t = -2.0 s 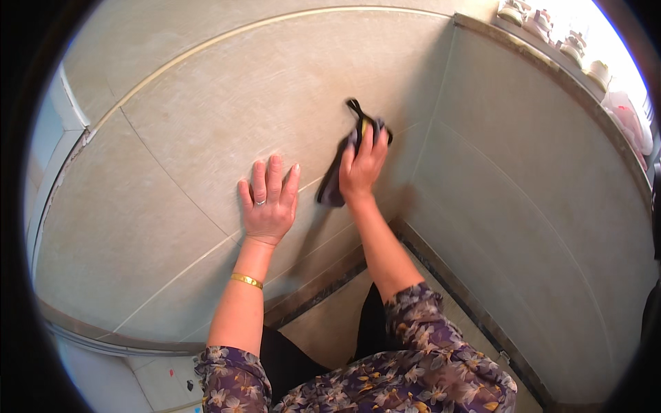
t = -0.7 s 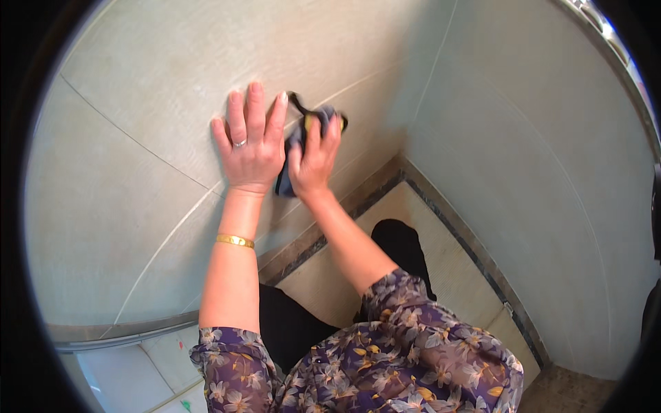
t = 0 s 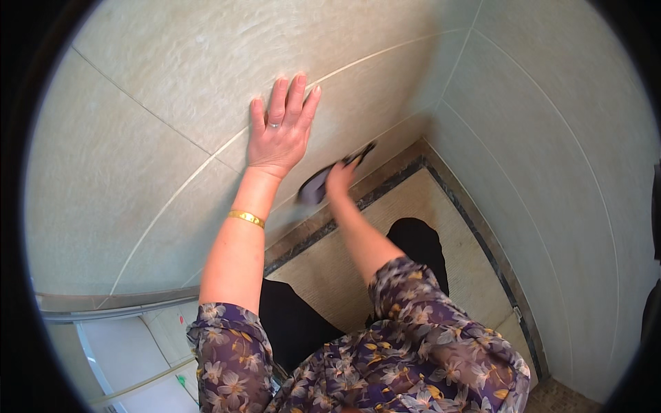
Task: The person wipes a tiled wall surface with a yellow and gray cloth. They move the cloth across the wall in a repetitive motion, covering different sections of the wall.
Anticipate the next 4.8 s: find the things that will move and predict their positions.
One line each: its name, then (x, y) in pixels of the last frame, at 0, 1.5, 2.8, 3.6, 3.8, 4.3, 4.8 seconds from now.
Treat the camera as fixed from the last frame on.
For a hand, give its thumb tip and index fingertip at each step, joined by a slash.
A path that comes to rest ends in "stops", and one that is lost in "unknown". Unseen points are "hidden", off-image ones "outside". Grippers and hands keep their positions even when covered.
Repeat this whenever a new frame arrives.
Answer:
yellow and gray cloth: (328, 178) (420, 108) (445, 37) (453, 21) (443, 41) (438, 64) (446, 68)
left hand: (305, 114)/(317, 87) (315, 109)/(326, 84) (285, 129)/(291, 108) (409, 67)/(415, 54) (418, 53)/(423, 41) (445, 41)/(447, 29) (442, 68)/(446, 53)
right hand: (340, 160)/(357, 154) (433, 94)/(444, 95) (430, 41)/(451, 21) (449, 19)/outside (443, 41)/(458, 19) (437, 56)/(452, 49) (450, 64)/(462, 56)

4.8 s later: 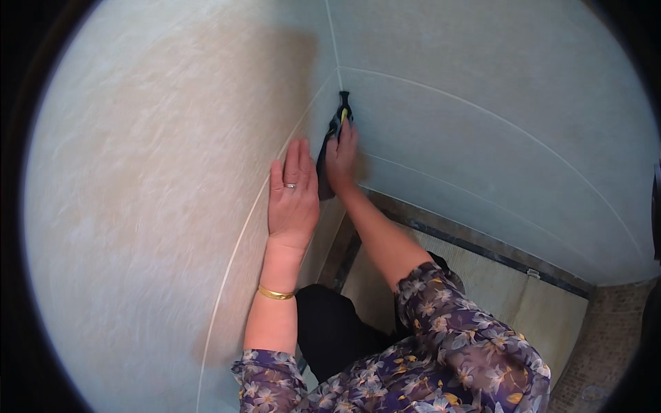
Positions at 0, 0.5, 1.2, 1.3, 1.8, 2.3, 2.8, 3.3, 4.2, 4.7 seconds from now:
yellow and gray cloth: (335, 145) (342, 151) (351, 123) (358, 129) (358, 142) (347, 113) (374, 125) (375, 109) (369, 141) (378, 148)
left hand: (308, 178)/(306, 160) (320, 190)/(320, 172) (353, 124)/(344, 113) (356, 124)/(351, 115) (314, 120)/(327, 115) (366, 101)/(343, 83) (409, 115)/(374, 87) (417, 105)/(384, 79) (393, 140)/(371, 124) (402, 166)/(397, 150)
right hand: (335, 139)/(346, 120) (338, 139)/(345, 134) (354, 125)/(339, 114) (355, 125)/(340, 114) (386, 92)/(382, 79) (429, 111)/(419, 106) (429, 109)/(411, 92) (430, 103)/(417, 90) (431, 102)/(421, 94) (441, 101)/(430, 94)

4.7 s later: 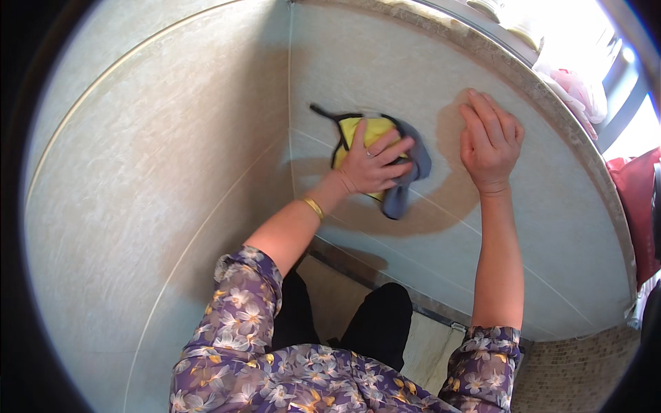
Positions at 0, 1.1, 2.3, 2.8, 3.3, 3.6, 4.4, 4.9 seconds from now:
yellow and gray cloth: (379, 157) (376, 157) (318, 155) (330, 182) (338, 167) (327, 181) (314, 182) (324, 221)
left hand: (398, 180)/(400, 162) (400, 164)/(395, 142) (339, 155)/(325, 143) (348, 171)/(330, 168) (367, 169)/(355, 164) (354, 171)/(340, 167) (323, 172)/(306, 171) (303, 205)/(305, 210)
right hand: (472, 118)/(466, 109) (473, 114)/(465, 102) (444, 137)/(438, 109) (439, 135)/(433, 110) (453, 136)/(446, 111) (453, 136)/(446, 112) (444, 119)/(438, 97) (449, 121)/(444, 97)

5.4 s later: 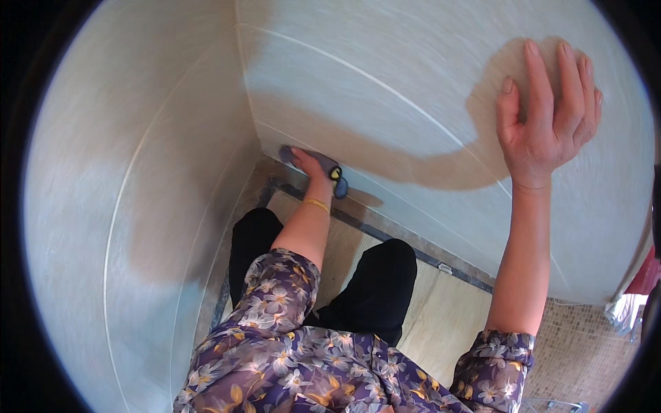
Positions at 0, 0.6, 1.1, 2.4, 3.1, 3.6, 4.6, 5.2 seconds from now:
yellow and gray cloth: (318, 167) (402, 152) (478, 168) (565, 158) (574, 179) (574, 202) (561, 196) (508, 172)
left hand: (290, 147)/(298, 149) (371, 112)/(387, 111) (458, 118)/(469, 135) (499, 102)/(518, 82) (495, 95)/(516, 79) (496, 95)/(516, 79) (499, 95)/(522, 79) (491, 121)/(514, 131)
right hand: (517, 78)/(524, 47) (485, 85)/(491, 57) (466, 190)/(481, 176) (540, 147)/(563, 136) (557, 167)/(580, 163) (571, 187)/(592, 188) (550, 180)/(562, 171) (491, 170)/(492, 162)

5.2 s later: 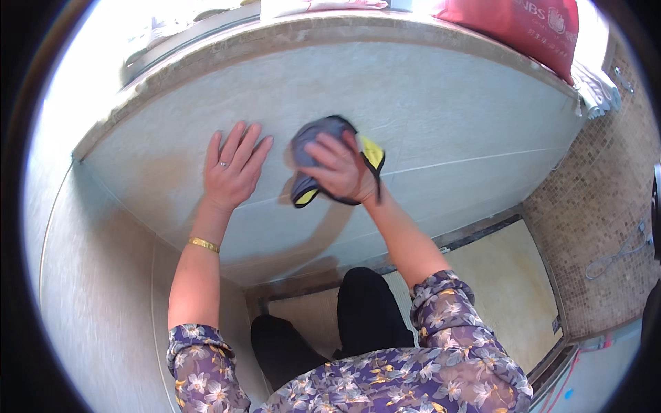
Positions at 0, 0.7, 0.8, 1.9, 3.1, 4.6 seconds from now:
yellow and gray cloth: (333, 157) (380, 186) (374, 181) (440, 110) (389, 178) (353, 247)
left hand: (251, 153)/(268, 137) (326, 144)/(337, 116) (323, 145)/(334, 116) (326, 143)/(335, 118) (339, 175)/(354, 157) (348, 187)/(360, 167)
right hand: (321, 172)/(305, 169) (363, 183)/(356, 168) (357, 179)/(345, 166) (415, 93)/(442, 76) (368, 179)/(388, 162) (374, 236)/(377, 237)

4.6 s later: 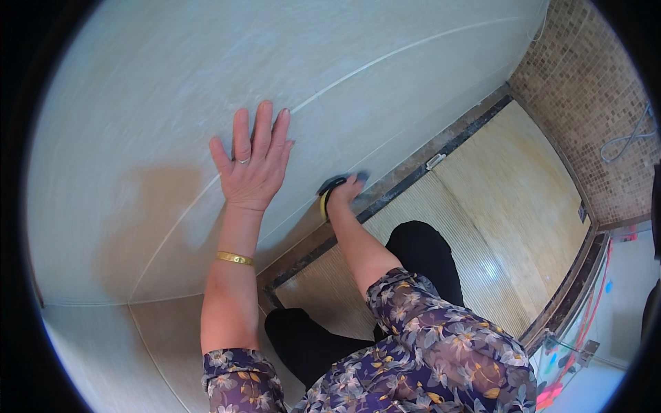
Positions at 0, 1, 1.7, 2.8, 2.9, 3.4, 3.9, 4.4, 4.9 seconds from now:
yellow and gray cloth: (339, 190) (351, 72) (348, 39) (388, 9) (424, 2) outside (425, 54) (425, 56) (449, 55)
left hand: (287, 138)/(286, 108) (288, 139)/(289, 110) (299, 132)/(301, 108) (286, 136)/(289, 115) (282, 138)/(284, 117) (349, 81)/(367, 57) (385, 19)/outside (379, 60)/(395, 31) (383, 86)/(397, 62)
right hand: (357, 169)/(362, 168) (328, 81)/(343, 48) (330, 16)/outside (374, 2)/outside outside outside (420, 58)/(409, 51) (418, 63)/(409, 51) (444, 48)/(457, 35)

